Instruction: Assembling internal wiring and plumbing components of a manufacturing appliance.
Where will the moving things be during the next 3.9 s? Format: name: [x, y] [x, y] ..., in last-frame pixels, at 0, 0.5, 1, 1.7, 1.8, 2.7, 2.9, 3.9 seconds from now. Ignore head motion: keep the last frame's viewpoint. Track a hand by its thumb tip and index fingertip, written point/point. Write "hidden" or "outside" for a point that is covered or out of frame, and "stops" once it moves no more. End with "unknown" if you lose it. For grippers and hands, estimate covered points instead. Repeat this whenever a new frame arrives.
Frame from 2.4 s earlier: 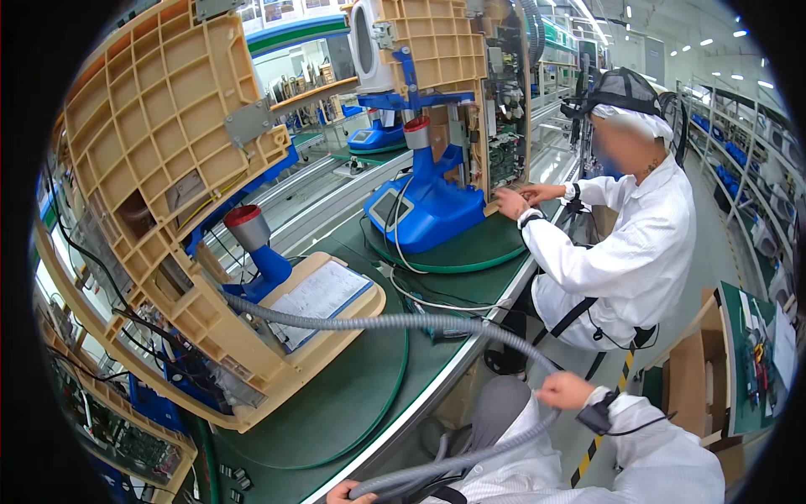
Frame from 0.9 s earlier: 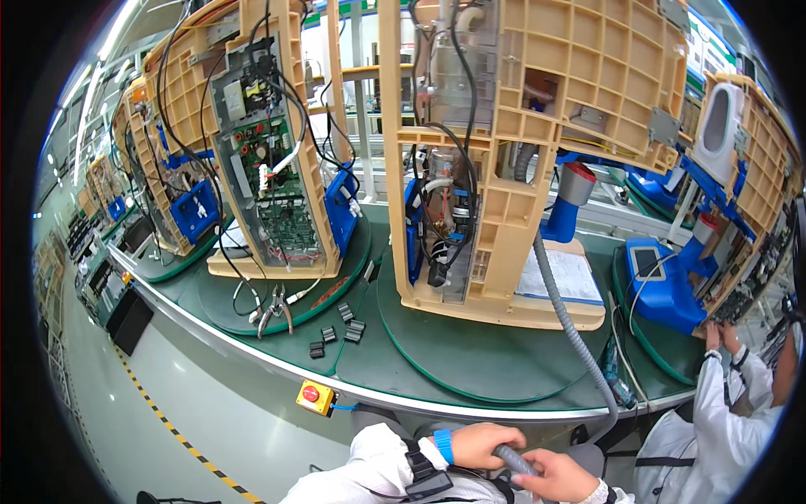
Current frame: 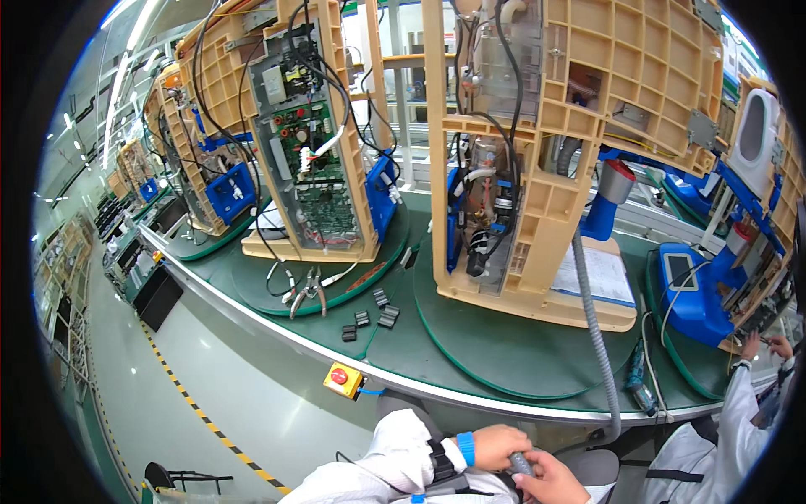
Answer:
grey corrugated hose: [607, 378] [523, 437] [598, 391] [616, 408] [617, 409] [629, 407] [632, 404] [634, 399]
left hand: [512, 458]/[523, 451] [427, 383]/[433, 372] [476, 449]/[487, 439] [429, 421]/[417, 413] [428, 423]/[417, 414] [489, 467]/[498, 448] [471, 490]/[486, 478] [509, 466]/[530, 452]
right hand: [524, 481]/[522, 461] outside [514, 467]/[510, 448] [543, 473]/[538, 457] [542, 475]/[538, 459] [580, 483]/[571, 463] [574, 501]/[556, 483] [607, 477]/[587, 452]

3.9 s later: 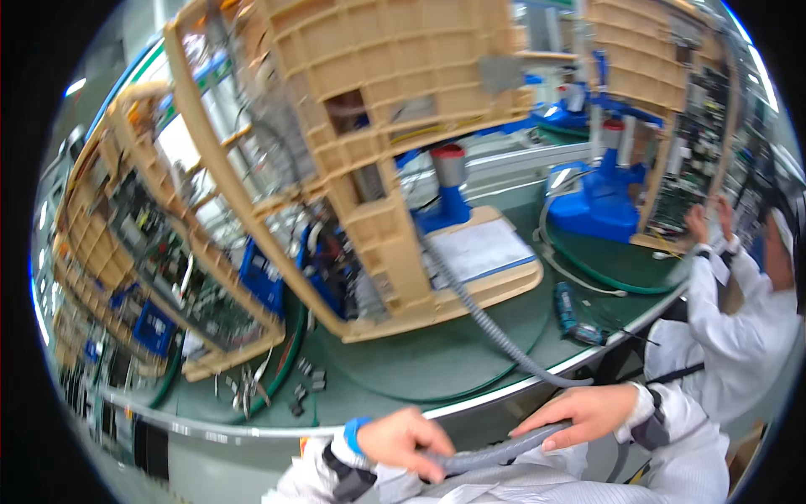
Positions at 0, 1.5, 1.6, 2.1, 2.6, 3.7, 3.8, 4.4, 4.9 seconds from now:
grey corrugated hose: [535, 370] [492, 286] [502, 275] [506, 296] [521, 331] [592, 338] [601, 315] [574, 303] [538, 333]
beige plastic appliance chassis: [359, 157] [359, 157] [359, 157] [359, 157] [359, 157] [360, 182] [350, 192] [357, 196] [352, 155]
left hand: [441, 477]/[456, 457] [461, 305]/[462, 298] [419, 324]/[432, 323] [272, 210]/[285, 216] [272, 222]/[295, 225] [371, 251]/[382, 248] [365, 305]/[371, 293] outside [328, 414]/[334, 410]
right hand: [544, 451]/[515, 435] [453, 217]/[443, 233] [460, 209]/[454, 228] [523, 336]/[525, 347] [582, 458]/[580, 449] [637, 432]/[633, 428] [663, 387]/[656, 382] [528, 203]/[529, 215] [577, 459]/[575, 455]

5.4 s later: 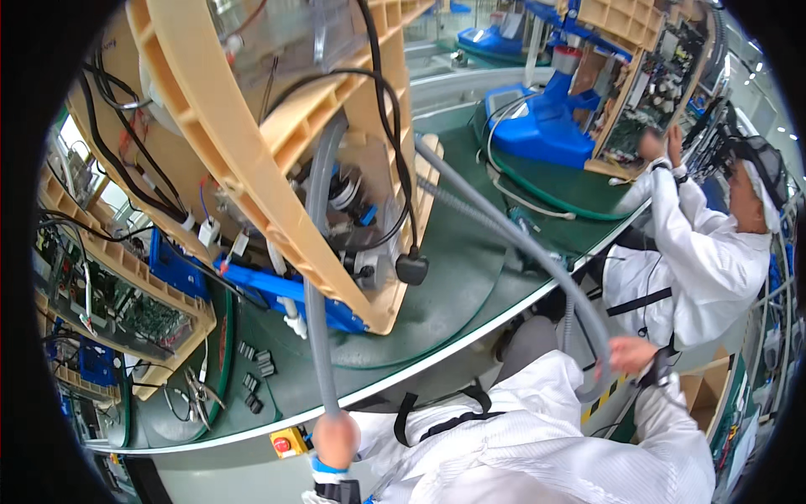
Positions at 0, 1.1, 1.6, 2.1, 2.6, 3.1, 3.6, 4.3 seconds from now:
grey corrugated hose: [529, 246] [376, 214] [379, 323] [371, 329] [353, 256] [347, 343] [308, 255] [277, 276]
beige plastic appliance chassis: [277, 145] [278, 120] [264, 18] stops
left hand: [342, 414]/[351, 421] [364, 313]/[363, 313] [376, 461]/[372, 461] [357, 433]/[344, 413] [356, 334]/[358, 335] [371, 486]/[371, 478] [280, 301]/[292, 285] [267, 410]/[283, 408]
right hand: [615, 362]/[604, 361] [566, 297]/[566, 279] unknown

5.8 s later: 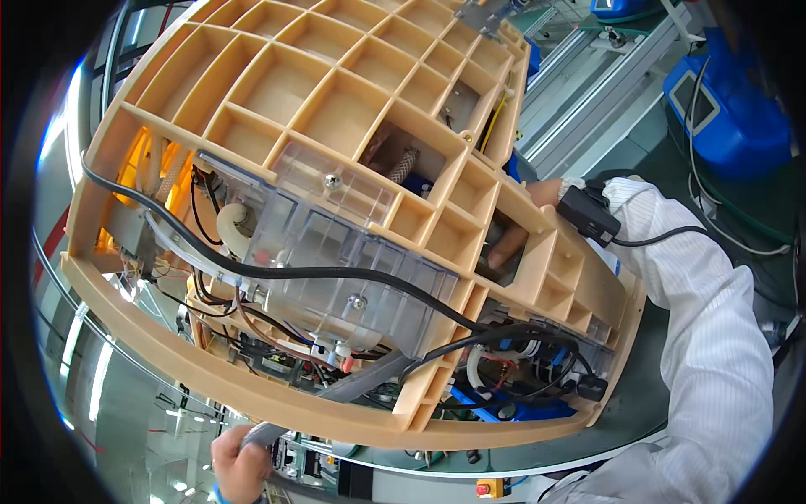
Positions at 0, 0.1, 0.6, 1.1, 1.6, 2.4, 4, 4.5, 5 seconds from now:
grey corrugated hose: [353, 384] [377, 394] [382, 395] [375, 468] [508, 383] [570, 388] outside [567, 429] outside
beige plastic appliance chassis: [359, 239] [359, 239] [359, 239] [359, 239] [359, 239] [374, 323] [389, 471] stops
left hand: [262, 440]/[274, 446] [269, 462]/[279, 463] [279, 466]/[290, 479] [367, 490]/[372, 489] [498, 451]/[496, 427] [592, 432]/[556, 389] outside/[532, 492] [526, 485]/[522, 478] outside/[532, 493]
right hand: [505, 248]/[483, 240] [506, 255]/[485, 247] [502, 258]/[486, 256] [512, 249]/[500, 250] [689, 318]/[686, 307] [701, 301]/[696, 294] outside/[559, 480] unknown

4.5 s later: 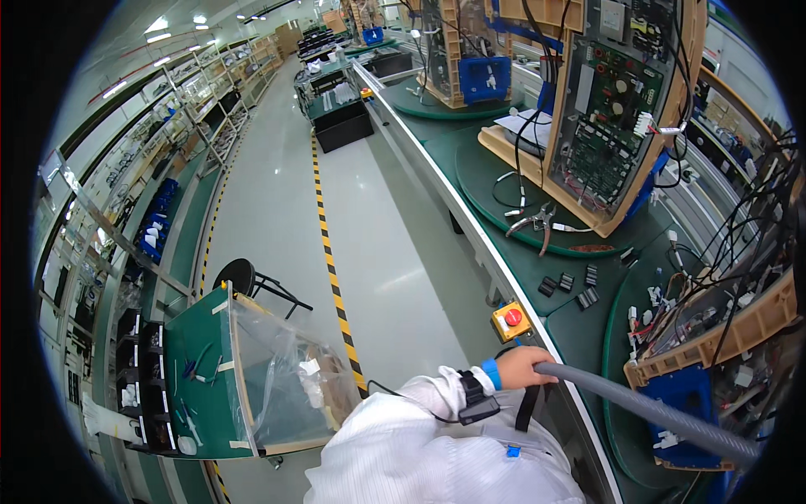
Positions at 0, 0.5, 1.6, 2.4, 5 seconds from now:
grey corrugated hose: [655, 411] [656, 469] [660, 432] [629, 443] hidden
left hand: [555, 381]/[557, 370] [639, 459]/[653, 441] [582, 412]/[579, 403] [550, 411]/[556, 404] unknown

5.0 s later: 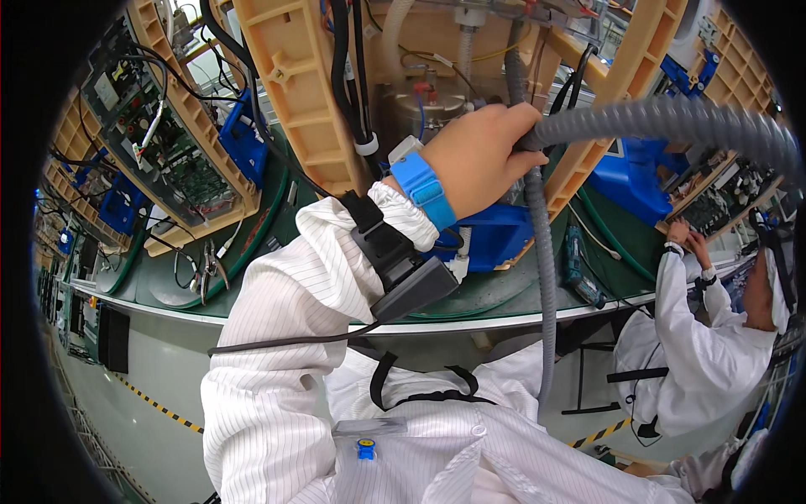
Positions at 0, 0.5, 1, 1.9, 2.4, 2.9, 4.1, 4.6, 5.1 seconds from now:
grey corrugated hose: [655, 120] [663, 165] [649, 118] [651, 246] [668, 290] [636, 315] [642, 219] [614, 303] [561, 356]
left hand: [537, 159]/[534, 130] [519, 317]/[500, 314] [496, 301]/[500, 306] [354, 394]/[361, 393] [352, 395]/[361, 394] [354, 392]/[365, 388] [319, 400]/[318, 396] [428, 336]/[432, 342] [390, 338]/[396, 340]

